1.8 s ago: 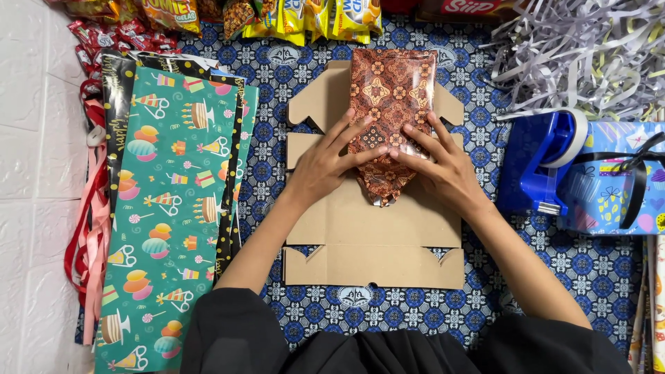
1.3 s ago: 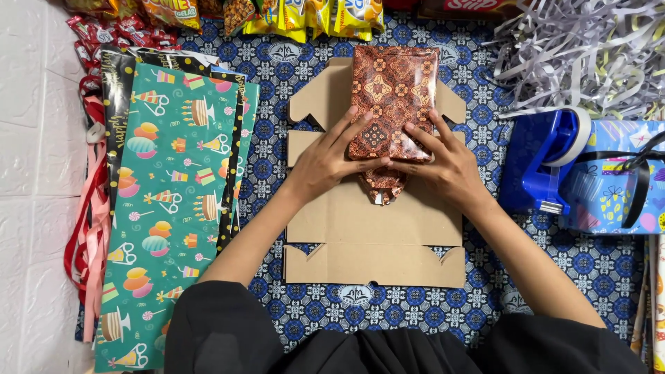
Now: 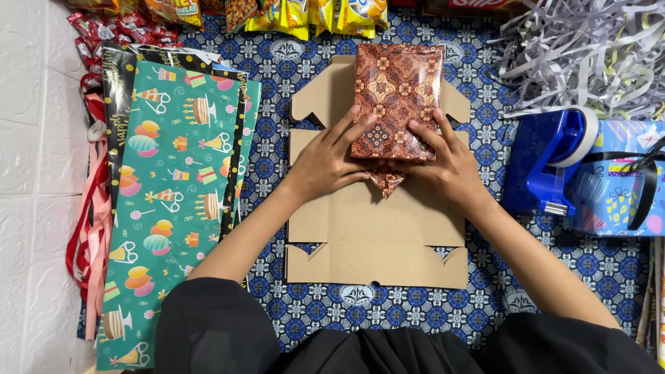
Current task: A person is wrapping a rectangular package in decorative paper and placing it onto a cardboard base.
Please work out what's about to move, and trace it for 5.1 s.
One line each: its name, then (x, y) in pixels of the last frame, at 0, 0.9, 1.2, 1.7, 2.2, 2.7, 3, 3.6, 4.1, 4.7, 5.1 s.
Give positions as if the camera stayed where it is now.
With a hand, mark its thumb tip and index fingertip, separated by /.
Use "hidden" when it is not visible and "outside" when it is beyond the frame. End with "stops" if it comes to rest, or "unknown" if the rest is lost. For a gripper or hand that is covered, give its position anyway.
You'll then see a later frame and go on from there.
box wrapped in brown batik paper: (397, 108) (396, 107) (394, 123) (407, 202) (392, 205) (393, 207) (398, 210) (397, 216) (399, 211) (400, 211) (398, 218)
left hand: (374, 177)/(359, 165) (374, 167)/(368, 159) (375, 186)/(370, 177) (372, 224)/(393, 172) (363, 243)/(352, 219) (371, 250)/(362, 219) (378, 253)/(360, 227) (370, 256)/(370, 237) (364, 250)/(349, 224) (352, 243)/(362, 220) (375, 260)/(367, 236)
right hand: (407, 160)/(394, 163) (407, 164)/(401, 165) (404, 183)/(404, 180) (438, 225)/(427, 172) (425, 234)/(440, 204) (418, 242)/(424, 217) (413, 247)/(431, 228) (418, 258)/(422, 234) (423, 253)/(431, 225) (429, 255)/(430, 225) (429, 257)/(424, 229)

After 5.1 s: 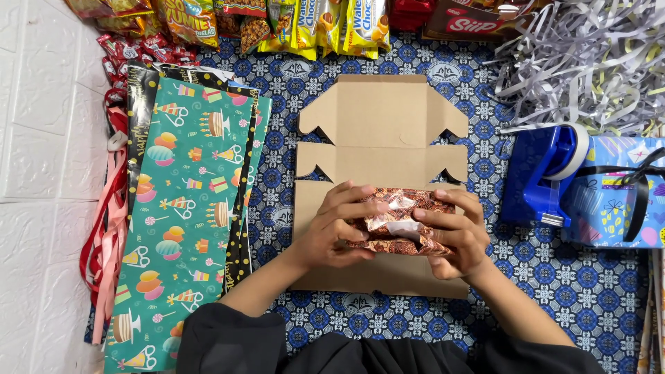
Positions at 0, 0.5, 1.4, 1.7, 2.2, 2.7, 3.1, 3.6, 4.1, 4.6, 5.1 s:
left hand: (376, 259)/(369, 237) (369, 241)/(360, 233) (381, 232)/(394, 220) (378, 231)/(397, 214) (375, 234)/(391, 216) (363, 231)/(374, 209) (355, 249)/(363, 222) (360, 251)/(363, 220) (351, 255)/(363, 226) (372, 243)/(365, 219) (370, 243)/(364, 222)
right hand: (428, 257)/(423, 232) (427, 257)/(433, 227) (429, 232)/(415, 220) (429, 236)/(410, 215) (432, 242)/(416, 221) (433, 243)/(426, 215) (435, 260)/(434, 224) (434, 256)/(435, 221) (430, 258)/(430, 225) (416, 244)/(433, 217) (416, 244)/(432, 220)

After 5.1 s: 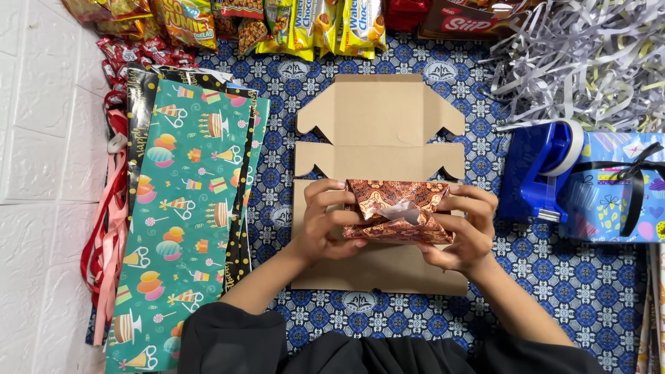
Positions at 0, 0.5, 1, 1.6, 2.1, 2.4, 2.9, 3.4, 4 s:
left hand: (368, 242)/(362, 221) (368, 250)/(365, 233) (368, 248)/(367, 233) (364, 243)/(379, 220) (371, 241)/(389, 228) (368, 235)/(389, 234) (368, 235)/(387, 241) (376, 231)/(388, 237) (370, 224)/(382, 220)
right hand: (413, 243)/(429, 219) (413, 253)/(426, 230) (414, 250)/(424, 229) (417, 247)/(434, 225) (415, 245)/(423, 233) (413, 237)/(428, 242) (413, 237)/(427, 246) (412, 238)/(418, 233) (412, 232)/(410, 216)

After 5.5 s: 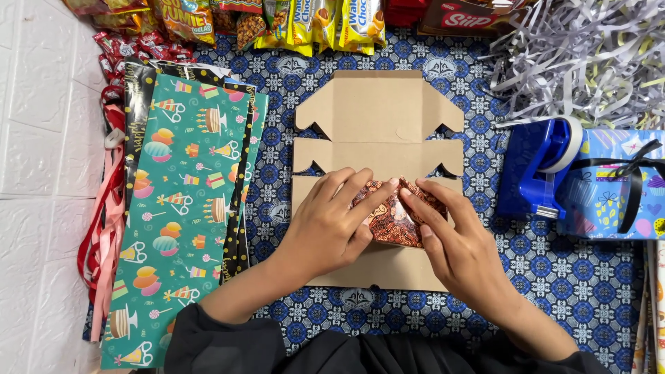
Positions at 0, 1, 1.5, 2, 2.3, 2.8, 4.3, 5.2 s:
left hand: (363, 216)/(396, 181) (369, 221)/(390, 173) (374, 218)/(386, 178) (344, 204)/(358, 176) (352, 236)/(364, 199) (358, 259)/(347, 203) (354, 250)/(354, 218) (369, 254)/(363, 225)
right hand: (428, 221)/(401, 190) (428, 223)/(409, 180) (422, 229)/(409, 185) (430, 229)/(414, 184) (428, 222)/(408, 182) (473, 206)/(453, 157) (428, 251)/(431, 219) (418, 245)/(427, 223)

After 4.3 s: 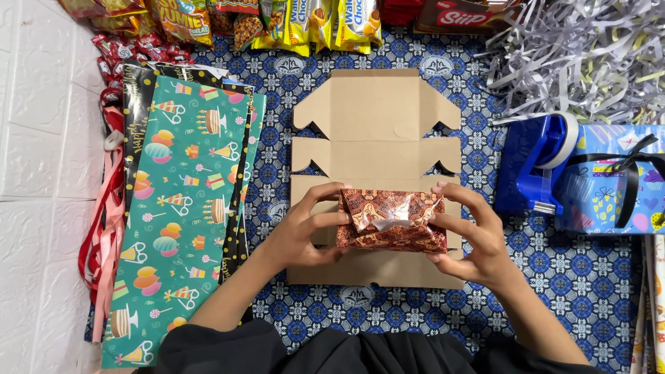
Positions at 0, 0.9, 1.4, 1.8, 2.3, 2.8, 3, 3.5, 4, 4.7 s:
left hand: (352, 251)/(352, 218) (366, 255)/(360, 226) (364, 252)/(357, 227) (365, 251)/(359, 229) (369, 253)/(360, 229) (369, 252)/(359, 233) (370, 252)/(360, 233) (368, 253)/(358, 233) (366, 255)/(356, 237) (352, 245)/(348, 226)
right hand: (425, 251)/(428, 219) (415, 245)/(424, 223) (410, 246)/(423, 232) (413, 245)/(417, 231) (416, 247)/(416, 232) (414, 245)/(416, 229) (415, 246)/(417, 230) (415, 247)/(415, 228) (413, 250)/(415, 232) (420, 247)/(440, 223)

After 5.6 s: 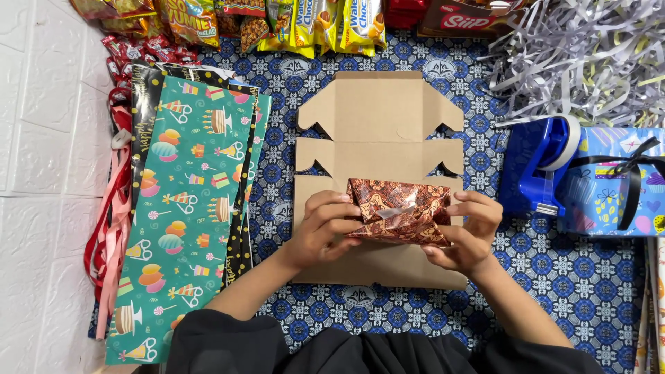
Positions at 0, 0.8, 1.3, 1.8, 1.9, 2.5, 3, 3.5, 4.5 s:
left hand: (360, 244)/(364, 224) (357, 241)/(362, 233) (363, 236)/(358, 227) (361, 227)/(374, 231) (361, 227)/(381, 231) (364, 224)/(387, 215) (365, 226)/(391, 212) (360, 221)/(388, 196) (369, 216)/(392, 171)
right hand: (422, 247)/(440, 231) (422, 251)/(441, 242) (434, 238)/(415, 243) (432, 229)/(415, 234) (430, 231)/(412, 236) (435, 224)/(407, 219) (432, 225)/(404, 219) (435, 221)/(404, 208) (435, 211)/(401, 181)

